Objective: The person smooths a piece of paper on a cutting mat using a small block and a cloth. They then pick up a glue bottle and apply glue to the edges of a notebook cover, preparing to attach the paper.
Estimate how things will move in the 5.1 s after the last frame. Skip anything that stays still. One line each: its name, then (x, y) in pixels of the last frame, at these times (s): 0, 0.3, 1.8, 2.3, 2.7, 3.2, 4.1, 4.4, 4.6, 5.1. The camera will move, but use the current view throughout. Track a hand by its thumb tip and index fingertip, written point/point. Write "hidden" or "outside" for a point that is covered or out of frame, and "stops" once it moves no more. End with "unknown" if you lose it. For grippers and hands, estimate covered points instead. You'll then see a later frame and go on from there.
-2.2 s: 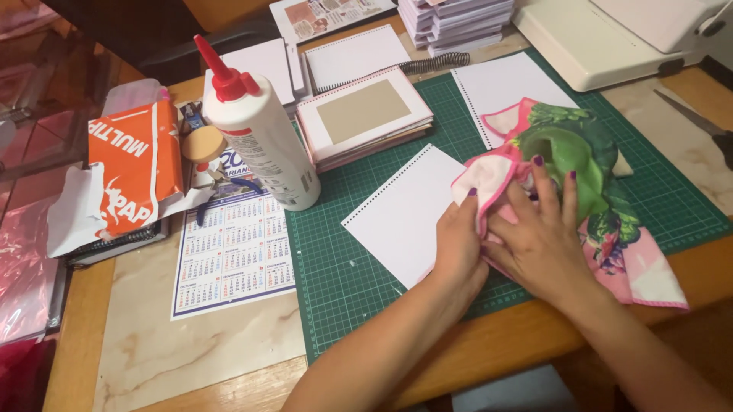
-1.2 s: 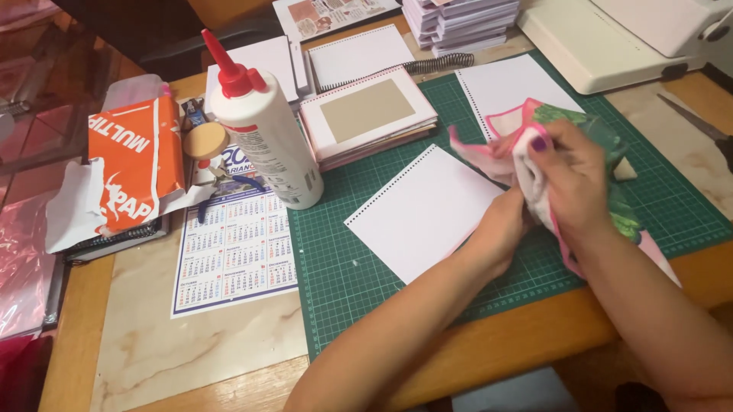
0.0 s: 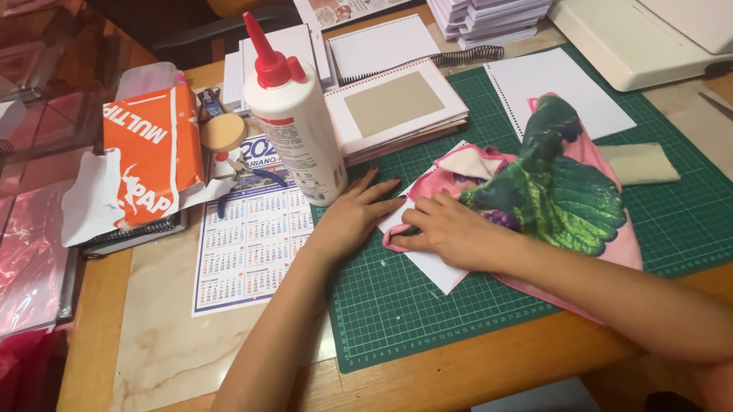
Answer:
pink and green floral cloth: (538, 200) (553, 199) (631, 157) (643, 140) (606, 168) (582, 167) (595, 167) (605, 163) (564, 175) (570, 172)
left hand: (386, 218)/(403, 202) (387, 217)/(402, 202) (390, 209)/(405, 197) (448, 238)/(454, 202) (441, 244)/(440, 218) stops
right hand: (424, 236)/(395, 241) (437, 252)/(412, 261) (609, 181)/(582, 163) (566, 148)/(539, 105) (470, 184)/(451, 177) (452, 180)/(432, 170) (471, 178)/(446, 174) (493, 154)/(474, 145) (429, 197)/(410, 198) (439, 186)/(416, 184)

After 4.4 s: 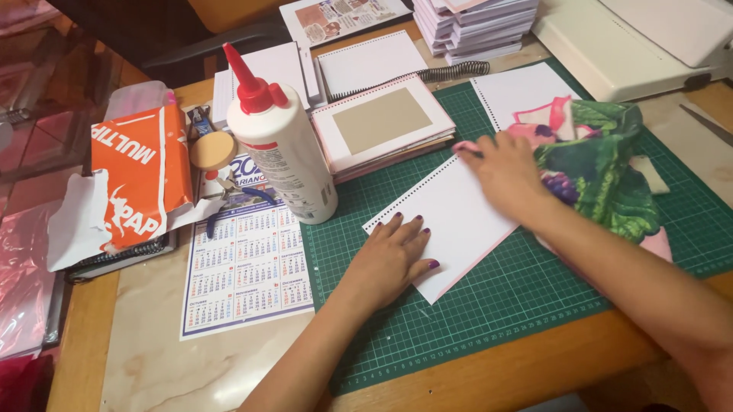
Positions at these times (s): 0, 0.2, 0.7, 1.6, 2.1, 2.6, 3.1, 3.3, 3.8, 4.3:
pink and green floral cloth: (590, 174) (548, 188) (554, 185) (593, 205) (604, 187) (604, 192) (600, 197) (603, 194) (621, 187) (633, 181)
left hand: (435, 263)/(428, 234) (436, 261)/(429, 232) (434, 262)/(427, 234) (430, 261)/(433, 214) (434, 262)/(436, 218) (435, 261)/(435, 218) (435, 261)/(435, 219) (434, 262)/(435, 219) (432, 262)/(436, 218) (422, 246)/(425, 203)
right hand: (480, 167)/(462, 157) (417, 211)/(399, 212) (427, 199)/(406, 197) (482, 276)/(463, 269) (540, 236)/(508, 227) (530, 245)/(494, 238) (513, 257)/(479, 250) (530, 243)/(498, 236) (558, 229)/(510, 203) (556, 199)/(537, 176)

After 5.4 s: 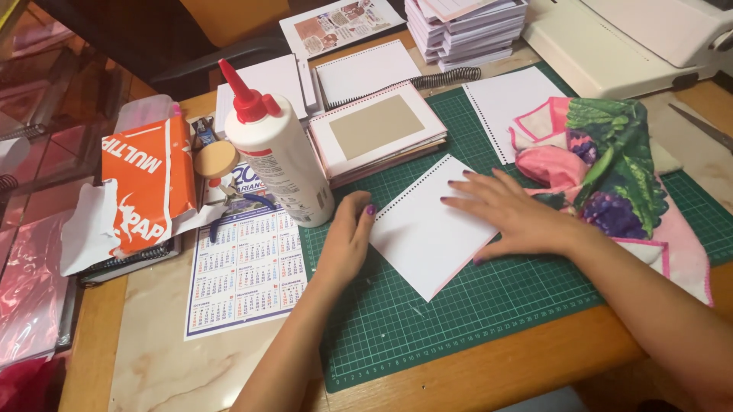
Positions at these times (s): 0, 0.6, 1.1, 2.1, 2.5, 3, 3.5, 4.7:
pink illustrated notebook cover with white lining: (439, 225) (444, 211) (433, 195) (436, 143) (464, 213) (456, 210) (433, 143) (448, 168)
left hand: (370, 205)/(367, 192) (354, 187)/(344, 179) (371, 197)/(374, 189) (380, 204)/(385, 207) (360, 208)/(368, 190) (354, 207)/(360, 189) (370, 208)/(369, 208) (384, 212)/(385, 216)
right hand: (474, 264)/(446, 204) (468, 259)/(446, 221) (484, 185)/(510, 114) (508, 159)/(507, 141) (507, 154)/(509, 159) (490, 163)/(499, 163) (504, 149)/(508, 142) (523, 152)/(513, 138)

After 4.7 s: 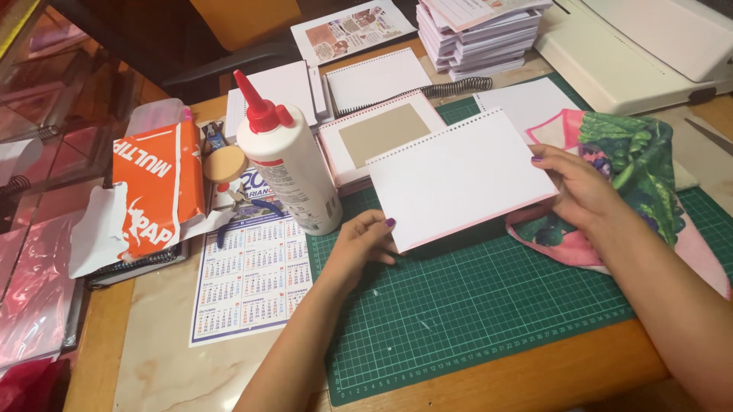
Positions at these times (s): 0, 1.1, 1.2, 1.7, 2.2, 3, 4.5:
pink illustrated notebook cover with white lining: (458, 180) (450, 163) (449, 157) (505, 1) outside outside outside
left hand: (393, 222)/(394, 226) (387, 214)/(395, 216) (380, 211)/(394, 210) (380, 217)/(392, 223) (377, 214)/(392, 221) (378, 213)/(390, 221) (379, 218)/(392, 227)
right hand: (535, 165)/(524, 150) (482, 206)/(470, 174) (491, 185)/(478, 159) (527, 17)/(535, 13) (497, 2)/outside (500, 2)/(500, 1) (483, 16)/(486, 20)

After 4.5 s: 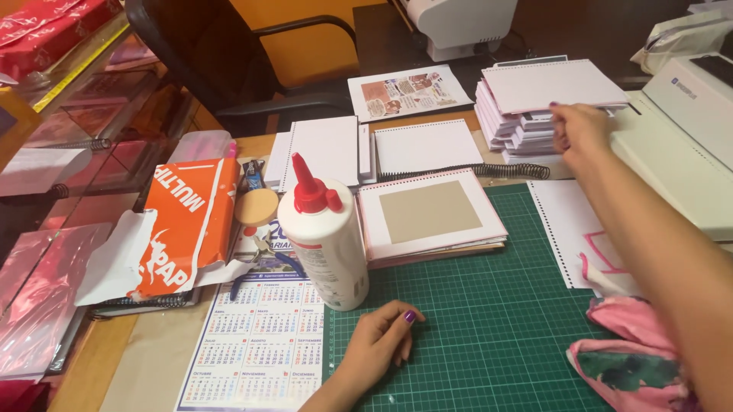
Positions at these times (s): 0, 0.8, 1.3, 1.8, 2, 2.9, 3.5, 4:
pink and green floral cloth: (641, 338) (690, 364) (699, 382) outside (688, 407) (550, 375) (508, 386) (512, 409)
left hand: (411, 313)/(423, 326) (410, 321)/(412, 330) (402, 314)/(402, 318) (387, 304)/(389, 311) (382, 303)/(385, 309) (404, 328)/(408, 330) (399, 312)/(402, 313) (399, 312)/(402, 311)
right hand: (550, 108)/(553, 113) (581, 317)/(573, 292) (650, 336)/(637, 312) (589, 295)/(608, 298) (588, 338)/(590, 275) (432, 358)/(428, 345) (388, 393)/(379, 387) outside

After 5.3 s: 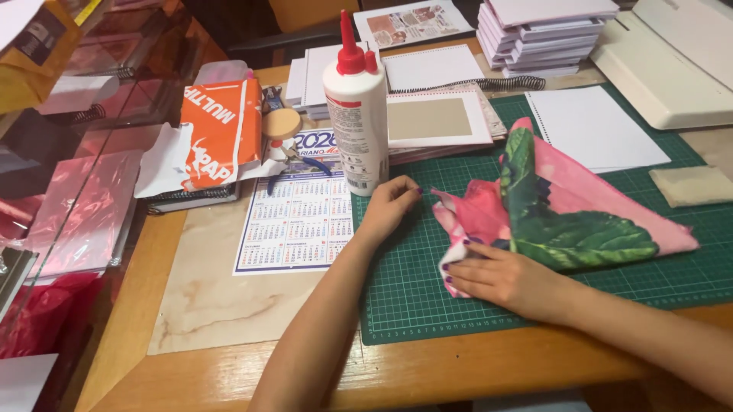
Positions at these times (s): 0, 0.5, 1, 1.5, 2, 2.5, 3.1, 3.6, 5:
pink and green floral cloth: (547, 214) (600, 216) (591, 214) outside outside outside stops
notebook cover with exposed grey board: (427, 119) (427, 119) (427, 119) (427, 119) (427, 119) (433, 116) (522, 116) (495, 212) (491, 221)
white hole-punched paper sheet: (597, 129) (597, 129) (597, 129) (597, 129) (597, 129) (597, 129) (597, 129) (597, 129) (599, 100)
left hand: (419, 192)/(421, 195) (419, 195)/(422, 197) (420, 197)/(422, 200) (422, 191)/(422, 208) (451, 197)/(450, 202) (441, 176)/(449, 150) (443, 176)/(440, 158) (477, 241)/(476, 200) (466, 240)/(468, 209)
right hand: (470, 292)/(451, 283) (502, 278)/(480, 259) (550, 266)/(543, 234) outside (625, 196)/(648, 139) (466, 151)/(453, 127) (566, 153)/(548, 144) (547, 251)/(534, 234) (595, 121)/(601, 131)

